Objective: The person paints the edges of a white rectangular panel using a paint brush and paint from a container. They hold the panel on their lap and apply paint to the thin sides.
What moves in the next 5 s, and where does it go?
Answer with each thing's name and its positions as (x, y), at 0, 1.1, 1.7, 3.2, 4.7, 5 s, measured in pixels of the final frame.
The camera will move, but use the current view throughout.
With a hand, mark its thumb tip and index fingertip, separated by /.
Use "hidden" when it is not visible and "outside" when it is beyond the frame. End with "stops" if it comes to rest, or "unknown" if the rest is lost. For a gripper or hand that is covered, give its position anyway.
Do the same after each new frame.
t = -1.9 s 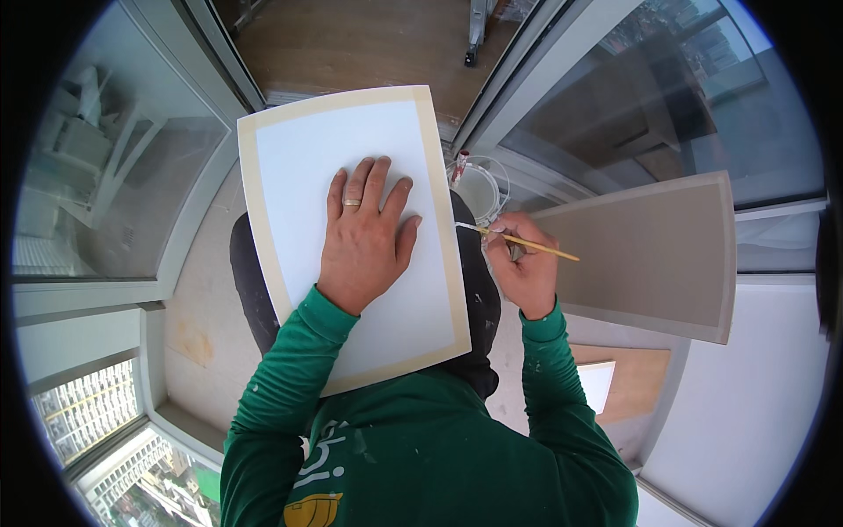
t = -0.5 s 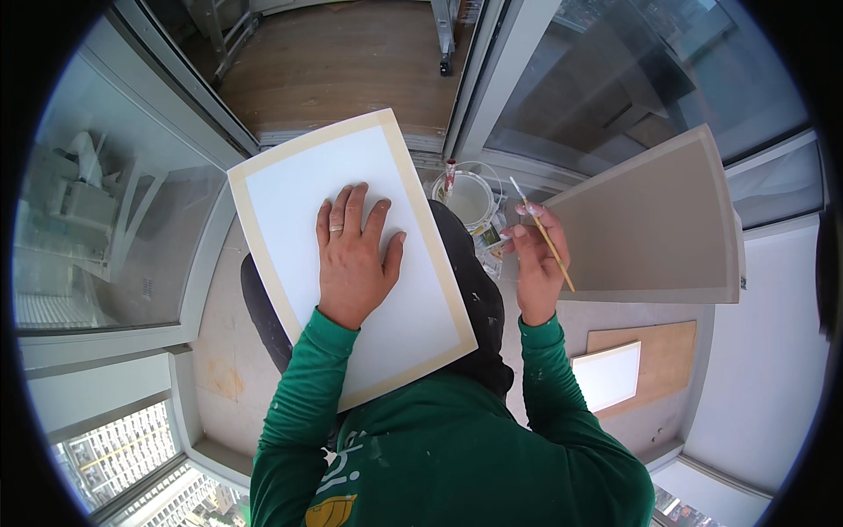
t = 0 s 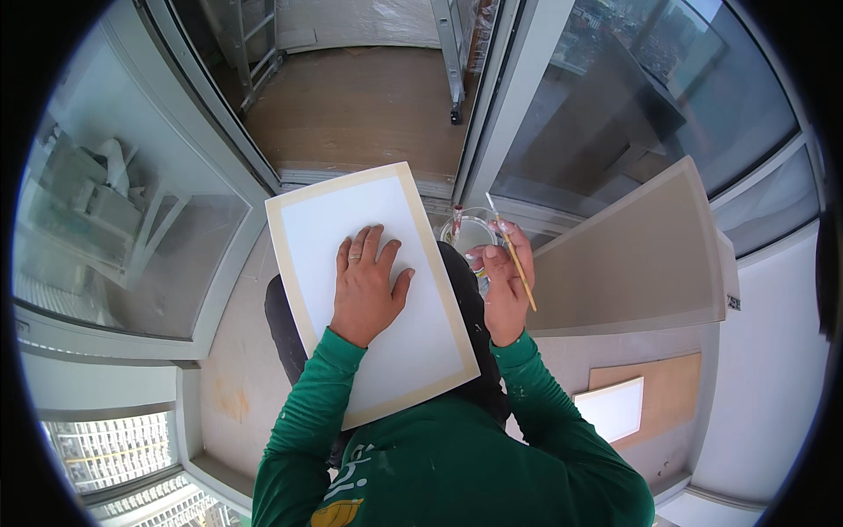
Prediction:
white rectangular panel with masking tape border: (373, 292) (368, 287) (373, 282) (332, 256) (323, 282) (328, 284)
thin paint brush with wooden handle: (512, 252) (449, 297) (451, 297) (536, 266) (519, 245) (505, 242)
left hand: (402, 272)/(394, 244) (291, 251)/(270, 242) (307, 242)/(285, 217) (256, 285)/(248, 251) (258, 327)/(247, 290) (262, 316)/(253, 286)
right hand: (488, 251)/(497, 222) (444, 303)/(438, 264) (429, 308)/(445, 273) (512, 271)/(534, 243) (506, 246)/(500, 221) (486, 236)/(481, 228)

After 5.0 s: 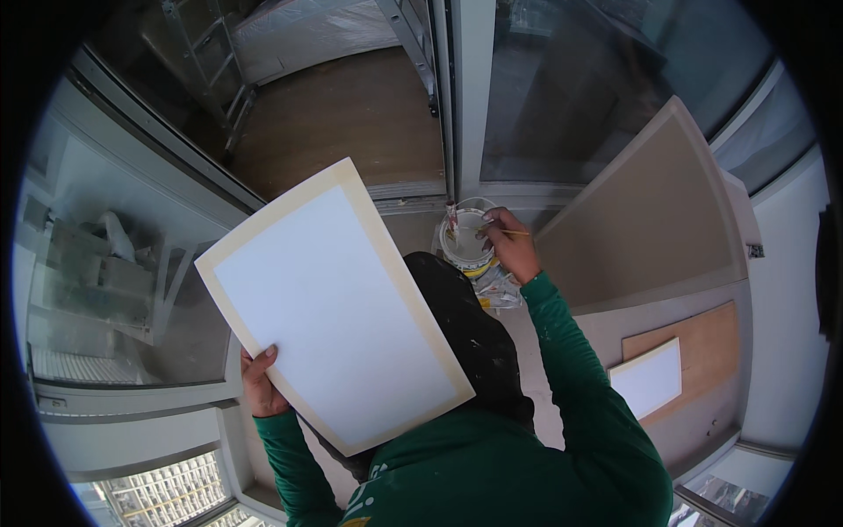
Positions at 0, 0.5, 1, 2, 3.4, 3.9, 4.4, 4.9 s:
thin paint brush with wooden handle: (504, 231) hidden hidden hidden (497, 258) (507, 254) (506, 200) (451, 166)
left hand: (273, 352)/(261, 325) (274, 349)/(265, 324) (273, 346)/(268, 326) (279, 344)/(271, 318) (291, 339)/(279, 306) stops
right hand: (483, 228)/(477, 221) (464, 243)/(470, 240) (459, 242)/(464, 240) (470, 241)/(475, 237) (498, 258)/(497, 252) (505, 254)/(509, 250) (496, 198)/(494, 193) (425, 170)/(424, 157)

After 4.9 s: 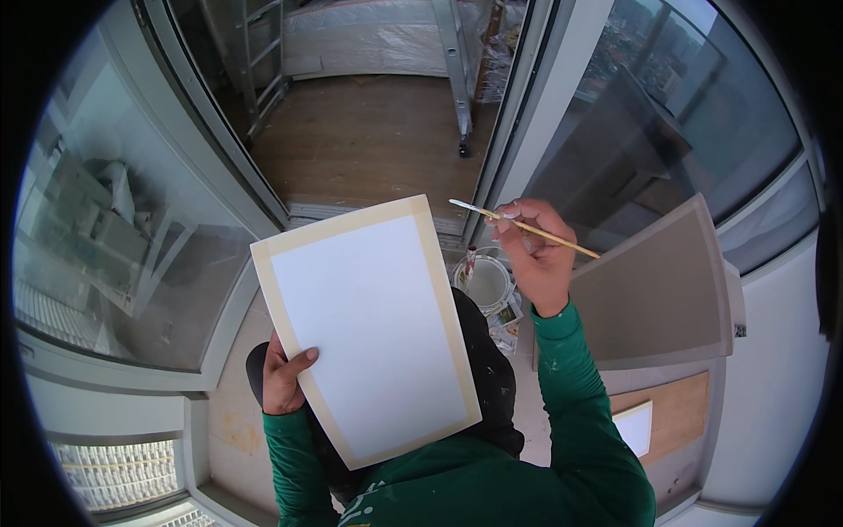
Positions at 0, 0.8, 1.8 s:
thin paint brush with wooden handle: (524, 227) (497, 212) (502, 215)
right hand: (500, 224)/(503, 212) (473, 212)/(476, 204) (479, 215)/(479, 206)

